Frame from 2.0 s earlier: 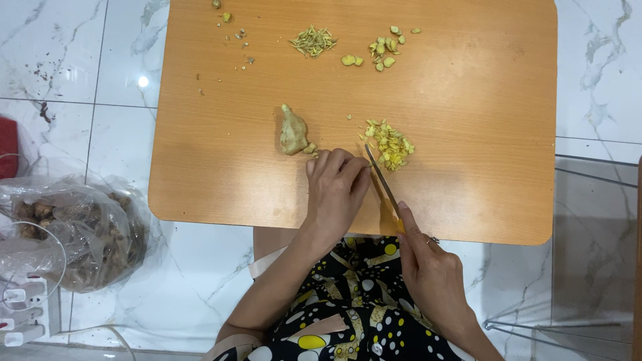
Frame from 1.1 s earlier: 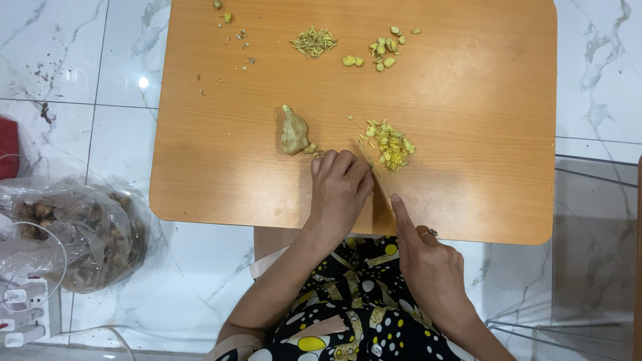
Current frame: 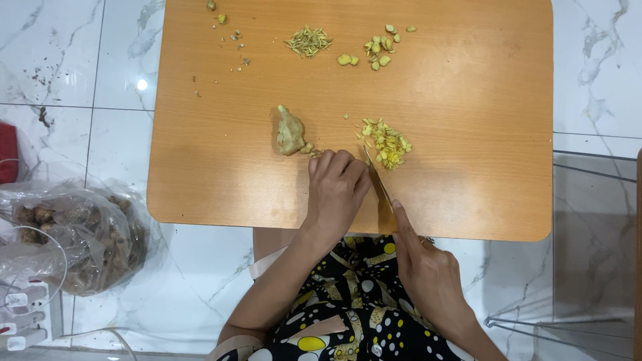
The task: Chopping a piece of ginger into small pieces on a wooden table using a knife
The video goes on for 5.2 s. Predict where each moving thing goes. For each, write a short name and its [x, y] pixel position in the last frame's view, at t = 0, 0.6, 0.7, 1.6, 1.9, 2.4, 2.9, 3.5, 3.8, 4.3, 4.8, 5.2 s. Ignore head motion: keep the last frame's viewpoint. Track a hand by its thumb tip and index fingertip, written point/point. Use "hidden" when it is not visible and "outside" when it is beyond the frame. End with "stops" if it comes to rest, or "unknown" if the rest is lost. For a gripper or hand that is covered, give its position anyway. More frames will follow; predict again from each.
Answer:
knife with yellow handle: [384, 189] [391, 186] [401, 179] [387, 190] [388, 191] [386, 190] [380, 181] [396, 187] [390, 186] [387, 191] [380, 181] [381, 184]
right hand: [401, 240]/[403, 202] [411, 234]/[412, 198] [418, 232]/[419, 196] [407, 242]/[406, 205] [409, 244]/[407, 205] [410, 243]/[406, 205] [400, 235]/[399, 197] [414, 239]/[416, 202] [410, 239]/[410, 201] [407, 243]/[406, 205] [402, 232]/[402, 195] [402, 235]/[402, 197]

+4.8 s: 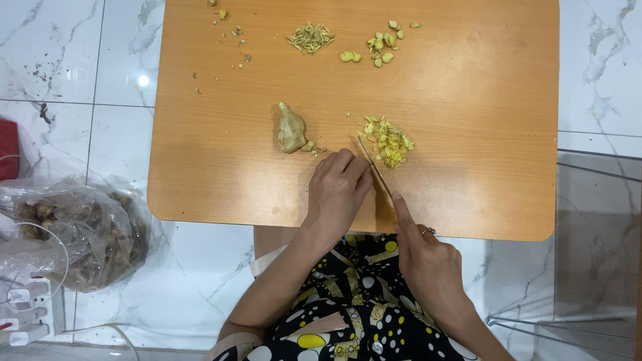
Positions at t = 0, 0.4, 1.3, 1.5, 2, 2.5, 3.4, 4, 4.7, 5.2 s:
knife with yellow handle: [381, 179] [382, 183] [385, 191] [383, 187] [384, 189] [384, 190] [394, 183] [386, 185] stops

